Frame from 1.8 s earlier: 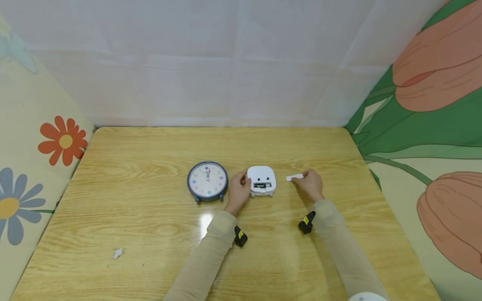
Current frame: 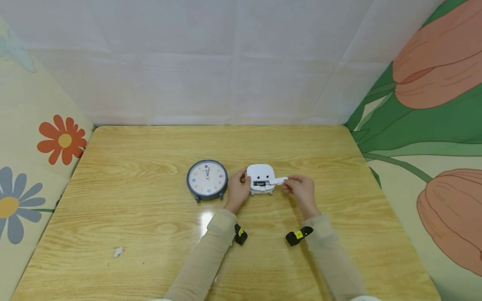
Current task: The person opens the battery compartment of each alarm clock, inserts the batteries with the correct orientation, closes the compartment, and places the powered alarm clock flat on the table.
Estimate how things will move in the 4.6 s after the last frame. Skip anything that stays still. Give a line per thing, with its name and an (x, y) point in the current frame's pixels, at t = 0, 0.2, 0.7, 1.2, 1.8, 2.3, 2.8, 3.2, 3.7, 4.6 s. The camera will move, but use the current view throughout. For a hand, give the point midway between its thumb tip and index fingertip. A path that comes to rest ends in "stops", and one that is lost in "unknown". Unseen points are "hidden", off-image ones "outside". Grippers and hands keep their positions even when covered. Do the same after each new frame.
white battery cover: (279, 181) (275, 182) (269, 182) (264, 181) (261, 182) stops
right hand: (288, 179) (285, 180) (279, 181) (274, 181) stops

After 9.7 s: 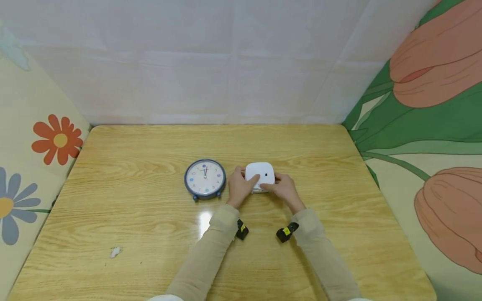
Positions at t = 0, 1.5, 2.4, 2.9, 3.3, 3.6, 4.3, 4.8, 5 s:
right hand: (267, 180) (271, 171) (269, 170) (274, 165) (272, 168) (269, 171) (270, 171) (267, 173) (267, 173)

